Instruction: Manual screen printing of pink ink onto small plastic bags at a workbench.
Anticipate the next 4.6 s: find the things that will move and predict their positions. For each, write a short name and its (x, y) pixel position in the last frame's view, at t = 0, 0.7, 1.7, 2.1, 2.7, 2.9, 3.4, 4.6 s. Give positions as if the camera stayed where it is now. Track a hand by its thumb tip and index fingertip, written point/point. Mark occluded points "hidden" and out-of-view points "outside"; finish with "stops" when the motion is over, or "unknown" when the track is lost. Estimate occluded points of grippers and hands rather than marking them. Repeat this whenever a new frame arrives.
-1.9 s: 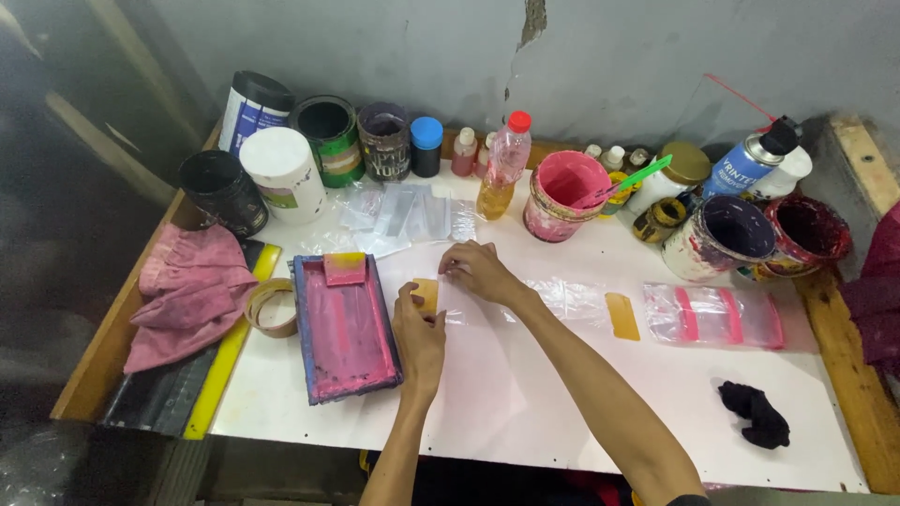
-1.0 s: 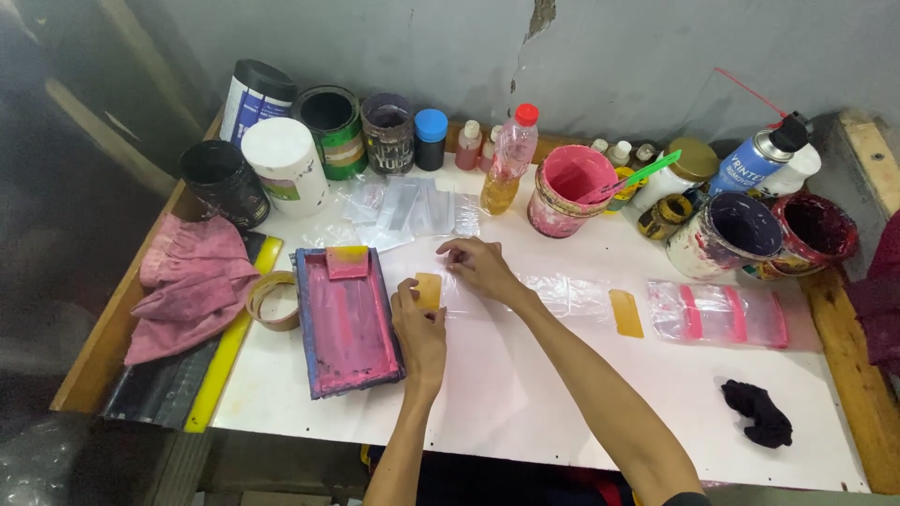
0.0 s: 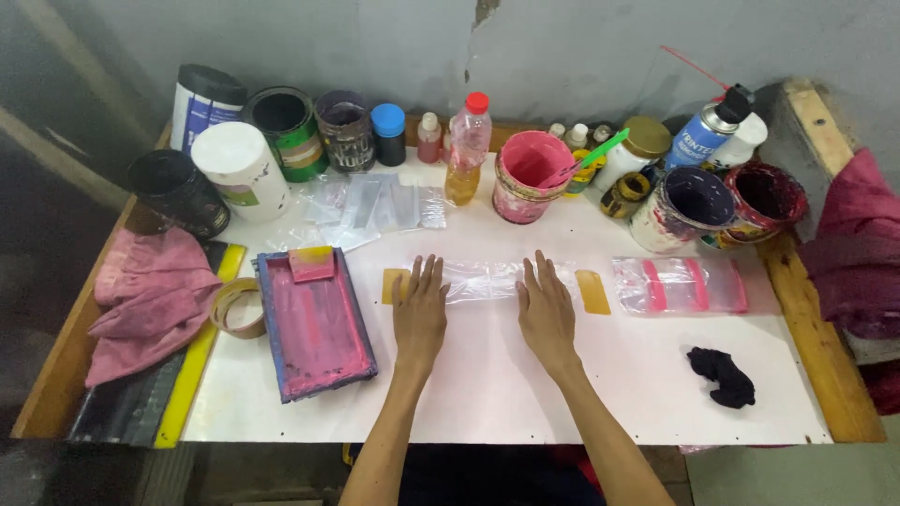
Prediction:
left hand: (445, 284)/(442, 262) (437, 286)/(423, 260) (429, 292)/(417, 267) (440, 291)/(437, 260) (437, 296)/(429, 269) (434, 297)/(425, 270) (495, 333)/(495, 305) (422, 305)/(423, 302)
right hand: (519, 284)/(524, 263) (532, 287)/(540, 258) (472, 295)/(475, 271) (504, 290)/(510, 269) (567, 288)/(583, 273) (565, 299)/(572, 276) (510, 330)/(506, 300) (445, 312)/(437, 287)

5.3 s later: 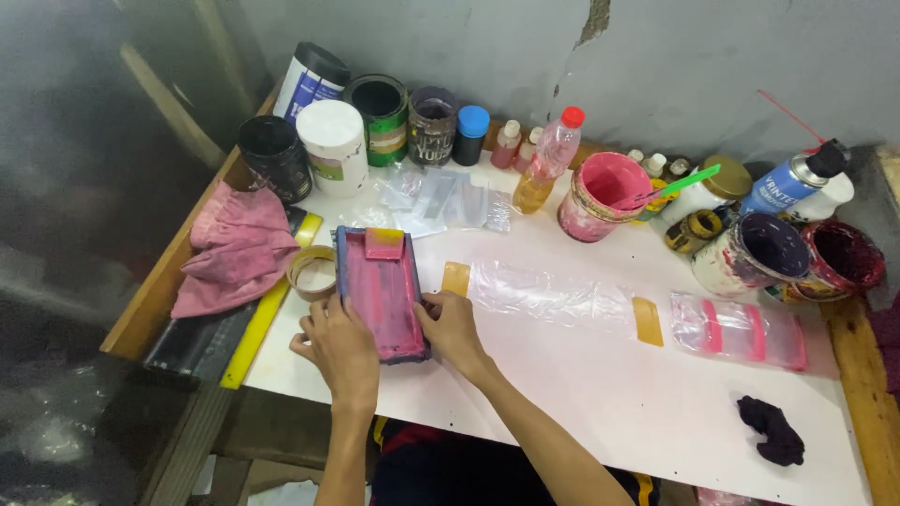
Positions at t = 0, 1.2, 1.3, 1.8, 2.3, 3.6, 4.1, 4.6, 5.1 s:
small blue screen-printing frame with pink ink: (381, 295) (506, 295) stops
small yellow squeegee with pink ink: (384, 243) (522, 250) stops
left hand: (346, 304)/(342, 299) (472, 310)/(470, 301) stops
right hand: (411, 307)/(415, 301) (537, 315)/(543, 308) (535, 313)/(542, 306) (534, 311)/(541, 306) (534, 308)/(544, 303) (535, 312)/(539, 302) stops

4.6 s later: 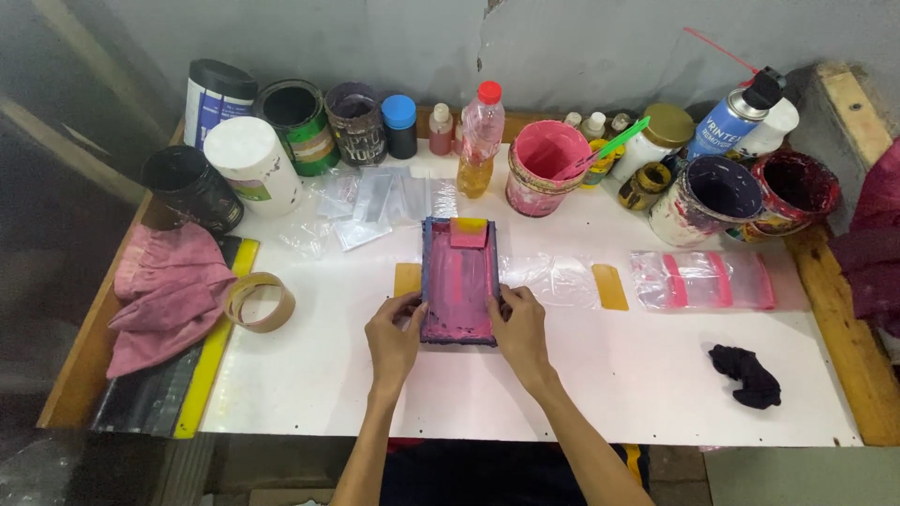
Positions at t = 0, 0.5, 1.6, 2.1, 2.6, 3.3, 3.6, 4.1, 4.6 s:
left hand: (425, 305)/(422, 294) (426, 305)/(422, 295) (420, 289)/(418, 280) (426, 286)/(422, 271) (428, 287)/(423, 275) (430, 285)/(426, 278) (429, 286)/(425, 280) (519, 251)/(503, 224) (574, 215)/(517, 166)
right hand: (490, 299)/(496, 288) (489, 298)/(494, 288) (551, 223)/(547, 223) (474, 229)/(471, 218) (470, 223)/(466, 218) (467, 220)/(462, 208) (613, 196)/(601, 199) (600, 146)/(607, 153) (597, 161)/(604, 164)

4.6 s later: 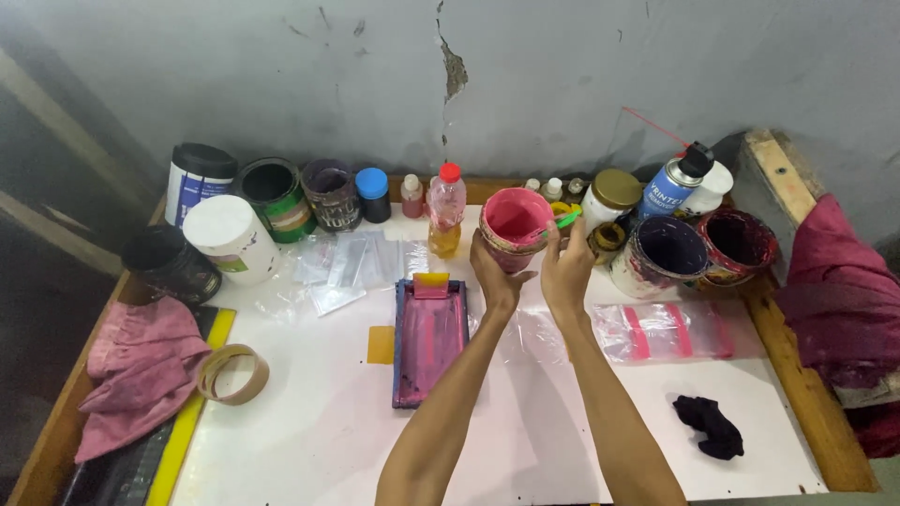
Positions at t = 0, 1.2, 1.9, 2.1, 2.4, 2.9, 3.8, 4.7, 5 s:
tub of pink ink: (515, 228) (510, 294) (493, 310) (495, 313) (493, 315) (485, 315) (484, 315) (466, 311) (443, 302)
green-handled spatula: (550, 229) (569, 305) (528, 332) (521, 337) (517, 340) (521, 341) (531, 350) (532, 341) (530, 329)
left hand: (538, 269)/(483, 225) (518, 322)/(471, 260) (504, 331)/(456, 281) (498, 324)/(457, 282) (498, 331)/(455, 285) (491, 335)/(441, 289) (487, 329)/(441, 290) (478, 327)/(425, 286) (464, 330)/(391, 283)
right hand: (552, 223)/(559, 225) (587, 317)/(581, 310) (551, 348)/(545, 340) (546, 354)/(540, 346) (546, 355)/(541, 351) (540, 364)/(545, 352) (560, 373)/(559, 366) (576, 352)/(572, 344) (591, 342)/(585, 336)

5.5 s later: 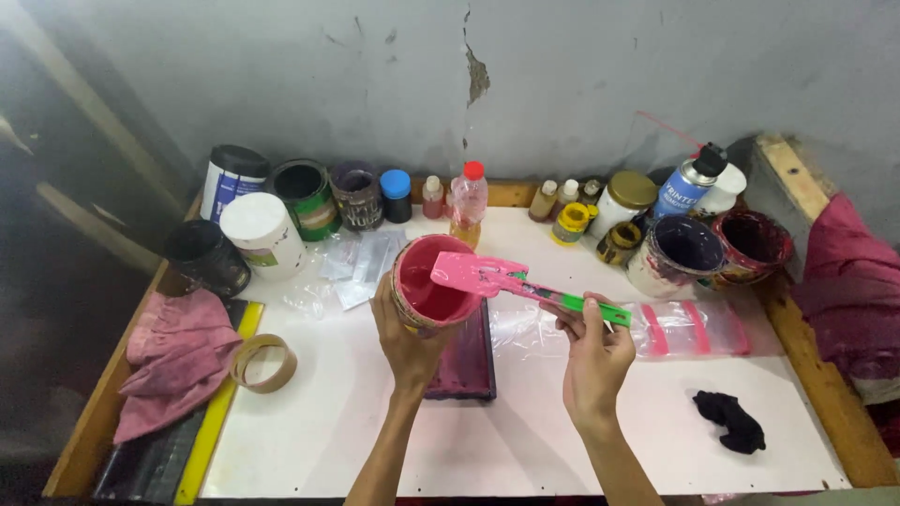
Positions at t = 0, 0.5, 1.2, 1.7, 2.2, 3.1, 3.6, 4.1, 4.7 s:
tub of pink ink: (435, 284) (383, 290) (383, 287) (388, 287) (399, 287) (396, 290) (395, 290) (395, 290) (439, 284)
green-handled spatula: (534, 291) (539, 287) (509, 297) (509, 297) (519, 298) (508, 305) (509, 305) (510, 303) (551, 276)
left hand: (466, 311)/(399, 273) (422, 309)/(346, 279) (418, 305)/(343, 277) (424, 304)/(347, 275) (437, 305)/(360, 276) (434, 306)/(356, 278) (433, 308)/(352, 279) (433, 306)/(354, 278) (466, 312)/(399, 272)
right hand: (587, 302)/(584, 296) (584, 299)/(581, 294) (545, 298)/(544, 291) (548, 299)/(544, 295) (561, 303)/(554, 300) (536, 308)/(526, 307) (537, 310)/(526, 309) (538, 306)/(531, 304) (608, 288)/(611, 281)

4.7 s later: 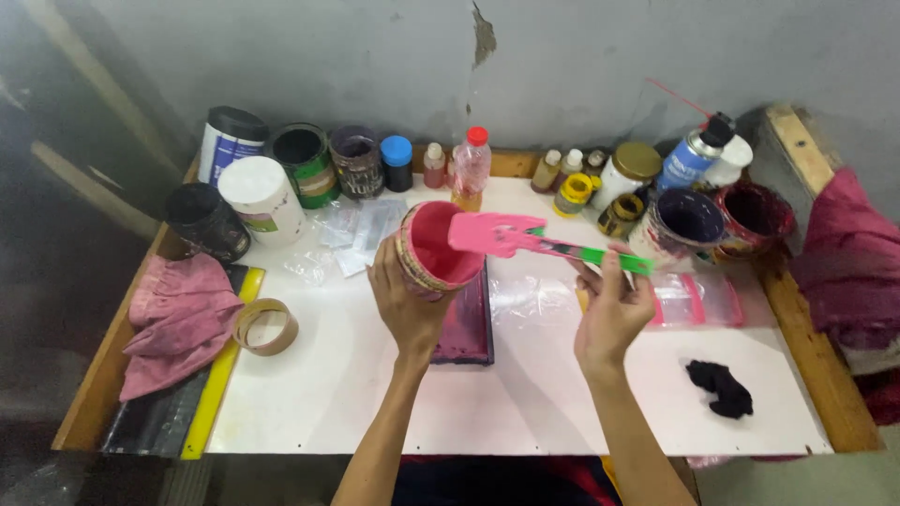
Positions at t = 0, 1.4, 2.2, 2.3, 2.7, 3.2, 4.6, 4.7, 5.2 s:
tub of pink ink: (440, 249) (526, 199) stops
green-handled spatula: (551, 246) (575, 185) stops
black rag: (720, 388) (720, 388) (601, 342) (591, 333) (578, 312) (557, 309) (541, 328) (538, 321) (542, 338)
left hand: (466, 278)/(400, 236) (546, 235)/(487, 208) (609, 339)/(613, 324) (602, 329)/(598, 314) (589, 313)/(582, 292) (557, 304)/(545, 286) (552, 303)/(550, 309) (545, 297)/(541, 305) (562, 312)/(563, 322)
right hand: (609, 255)/(612, 248) (617, 303)/(622, 289) (610, 350)/(614, 330) (594, 338)/(614, 321) (585, 324)/(619, 300) (562, 321)/(605, 307) (574, 355)/(567, 321) (566, 358)/(560, 328) (569, 362)/(563, 340)

